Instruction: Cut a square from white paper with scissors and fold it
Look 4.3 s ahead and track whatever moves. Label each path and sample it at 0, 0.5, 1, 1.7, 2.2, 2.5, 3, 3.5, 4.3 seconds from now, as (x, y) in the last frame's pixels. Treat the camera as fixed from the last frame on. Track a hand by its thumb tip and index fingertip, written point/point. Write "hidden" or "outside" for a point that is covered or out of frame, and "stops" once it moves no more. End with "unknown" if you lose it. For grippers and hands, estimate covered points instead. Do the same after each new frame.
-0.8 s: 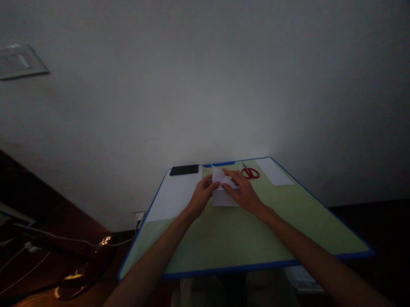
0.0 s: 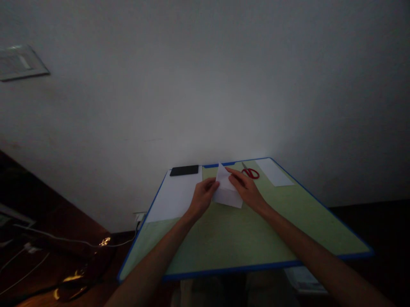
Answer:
left hand: (221, 183)/(222, 181) (223, 185)/(221, 183) (223, 185)/(222, 183) (223, 185)/(222, 183) (222, 184)/(222, 183) (219, 182)/(218, 181) (216, 179)/(215, 179) stops
right hand: (230, 177)/(225, 169) (229, 178)/(228, 168) (228, 179)/(228, 168) (228, 180)/(228, 169) (228, 180)/(228, 169) (227, 183)/(225, 178) (230, 182)/(229, 178) stops

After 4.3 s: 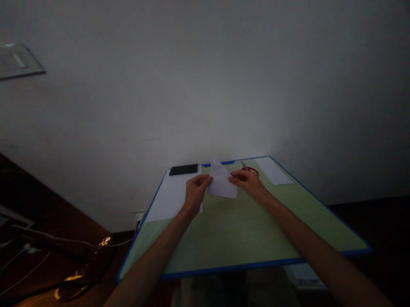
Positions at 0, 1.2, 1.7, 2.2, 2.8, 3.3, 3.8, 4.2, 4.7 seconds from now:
folded white paper: (221, 182) (233, 195) stops
left hand: (214, 178)/(213, 177) (227, 191)/(225, 191) (227, 192)/(226, 192) (227, 191)/(224, 191) (228, 192)/(226, 193) stops
right hand: (229, 179)/(228, 177) (234, 171)/(231, 171) (236, 169)/(233, 170) (230, 177)/(232, 179) (235, 171)/(236, 170) (236, 169)/(238, 173) (237, 169)/(239, 172) (237, 169)/(239, 171) (239, 171)/(236, 168)

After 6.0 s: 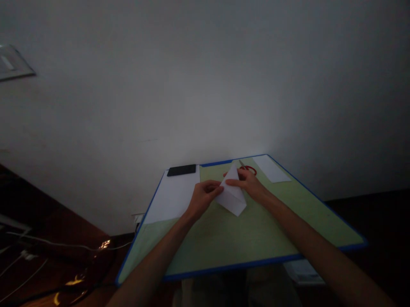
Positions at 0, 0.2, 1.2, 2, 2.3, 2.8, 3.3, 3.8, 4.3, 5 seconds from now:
left hand: (224, 188)/(223, 186) (225, 188)/(223, 186) (224, 187)/(223, 187) (225, 187)/(225, 186) (225, 187)/(225, 186) (224, 188)/(223, 188) (224, 190)/(222, 191) (222, 189)/(221, 190) (219, 185)/(218, 186) (216, 181)/(215, 182)
right hand: (227, 183)/(225, 176) (228, 181)/(227, 175) (230, 175)/(228, 173) (226, 185)/(225, 174) (226, 185)/(225, 174) (230, 173)/(227, 174) unknown

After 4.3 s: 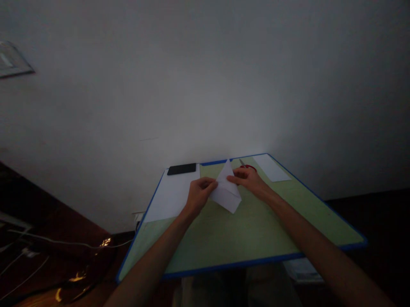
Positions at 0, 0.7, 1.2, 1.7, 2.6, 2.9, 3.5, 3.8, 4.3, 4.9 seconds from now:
folded white paper: (226, 189) (225, 186) (219, 181) (222, 183) (232, 194) (230, 190) (228, 199) stops
left hand: (219, 184)/(217, 185) (216, 180)/(215, 181) (211, 178)/(210, 178) (214, 179)/(213, 180) (223, 187)/(222, 188) (220, 184)/(219, 186) (219, 181)/(217, 184) (219, 182)/(217, 182) (219, 182)/(218, 183) (214, 178)/(215, 184)
right hand: (228, 177)/(227, 178) (228, 176)/(228, 179) (225, 181)/(227, 184) (228, 175)/(226, 177) (231, 168)/(232, 177) (230, 173)/(228, 172) (221, 187)/(221, 182) (222, 184)/(221, 183) stops

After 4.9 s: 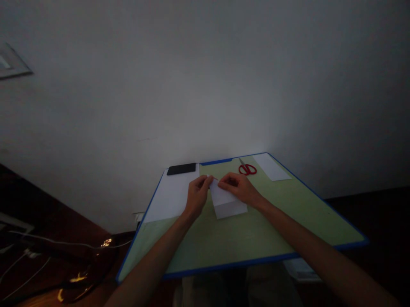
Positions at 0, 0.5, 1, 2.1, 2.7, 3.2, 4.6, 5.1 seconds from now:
folded white paper: (226, 200) (225, 198) (225, 197) (218, 196) (208, 191) (216, 197) (220, 196) (223, 185)
left hand: (213, 178)/(215, 184) (213, 176)/(211, 179) (213, 176)/(212, 177) (207, 174)/(208, 176) (192, 168)/(193, 169) (203, 172)/(203, 174) (205, 172)/(209, 175) (218, 180)/(217, 187)
right hand: (218, 184)/(220, 185) (218, 184)/(220, 185) (219, 184)/(219, 180) (218, 186)/(219, 188) (221, 187)/(223, 190) (218, 187)/(216, 186) (219, 186)/(221, 189) (227, 172)/(227, 175)

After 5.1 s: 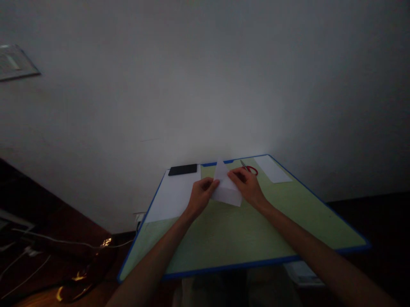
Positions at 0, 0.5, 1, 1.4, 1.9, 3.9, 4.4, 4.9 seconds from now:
right hand: (229, 174)/(229, 176) (228, 175)/(227, 177) (231, 172)/(231, 169) (232, 172)/(230, 168) (230, 174)/(228, 177) unknown

